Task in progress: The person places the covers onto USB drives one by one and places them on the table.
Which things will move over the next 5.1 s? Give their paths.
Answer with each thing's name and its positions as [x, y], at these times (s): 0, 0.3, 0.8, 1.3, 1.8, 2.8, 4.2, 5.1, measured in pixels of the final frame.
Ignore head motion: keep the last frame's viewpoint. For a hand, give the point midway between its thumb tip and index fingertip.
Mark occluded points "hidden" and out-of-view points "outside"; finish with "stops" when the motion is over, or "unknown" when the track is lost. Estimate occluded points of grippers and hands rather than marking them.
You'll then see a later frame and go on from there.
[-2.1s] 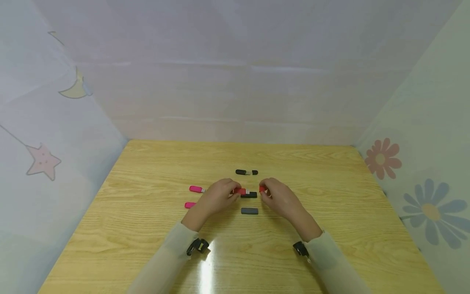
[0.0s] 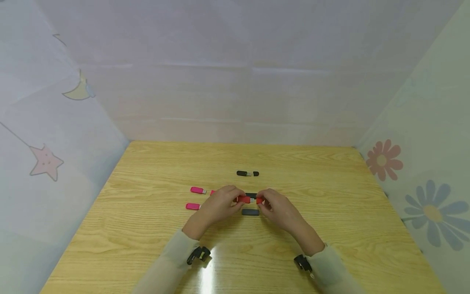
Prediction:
red USB drive: [245, 199] [245, 199] [246, 199] [247, 200] [248, 201] [249, 202] [249, 196] [248, 186]
red USB cap: [259, 201] [258, 201] [258, 201] [258, 202] [257, 202] [257, 202] [257, 196] [256, 187]
left hand: [249, 203] [251, 202] [251, 203] [252, 204] [253, 204] [254, 205] [254, 199] [252, 188]
right hand: [262, 204] [261, 204] [261, 203] [260, 204] [260, 205] [259, 205] [260, 199] [259, 189]

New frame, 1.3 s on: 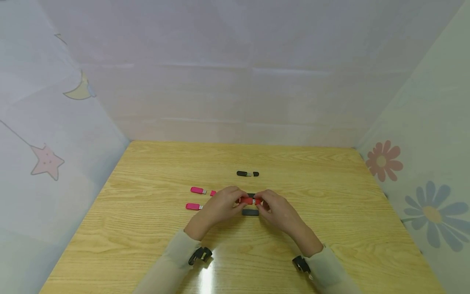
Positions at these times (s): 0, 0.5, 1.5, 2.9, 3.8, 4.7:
red USB drive: [247, 200] [248, 201] [249, 202] [249, 196] [248, 186] [248, 185]
red USB cap: [258, 202] [257, 202] [257, 202] [257, 196] [256, 187] [256, 185]
left hand: [252, 204] [253, 204] [254, 206] [254, 199] [252, 188] [252, 186]
right hand: [260, 204] [260, 205] [259, 205] [260, 199] [259, 189] [259, 187]

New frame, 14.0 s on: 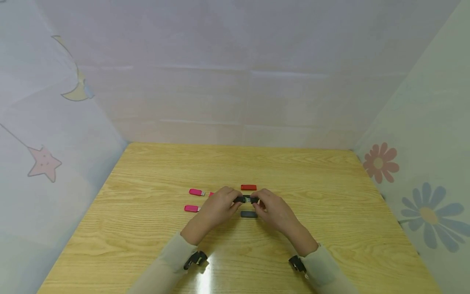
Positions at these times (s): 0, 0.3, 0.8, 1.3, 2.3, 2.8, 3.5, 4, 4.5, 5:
black rounded USB drive: [241, 199] [241, 199] [242, 200] [242, 201] [245, 200] [245, 201] [245, 200] [247, 194] [247, 184] [247, 179]
black USB cap: [254, 199] [254, 200] [254, 200] [253, 201] [253, 200] [253, 201] [254, 200] [255, 194] [255, 184] [255, 179]
left hand: [246, 202] [246, 202] [247, 203] [248, 203] [251, 204] [252, 203] [251, 203] [252, 197] [253, 187] [253, 181]
right hand: [256, 203] [256, 203] [256, 203] [255, 204] [255, 204] [255, 205] [255, 203] [257, 197] [257, 187] [257, 180]

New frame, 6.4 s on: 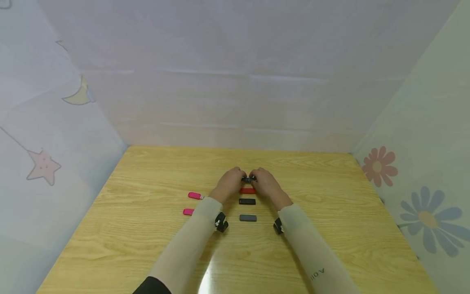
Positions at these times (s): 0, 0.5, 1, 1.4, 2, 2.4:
left hand: [249, 180] [248, 181] [248, 182] [248, 182] [248, 180] [238, 184]

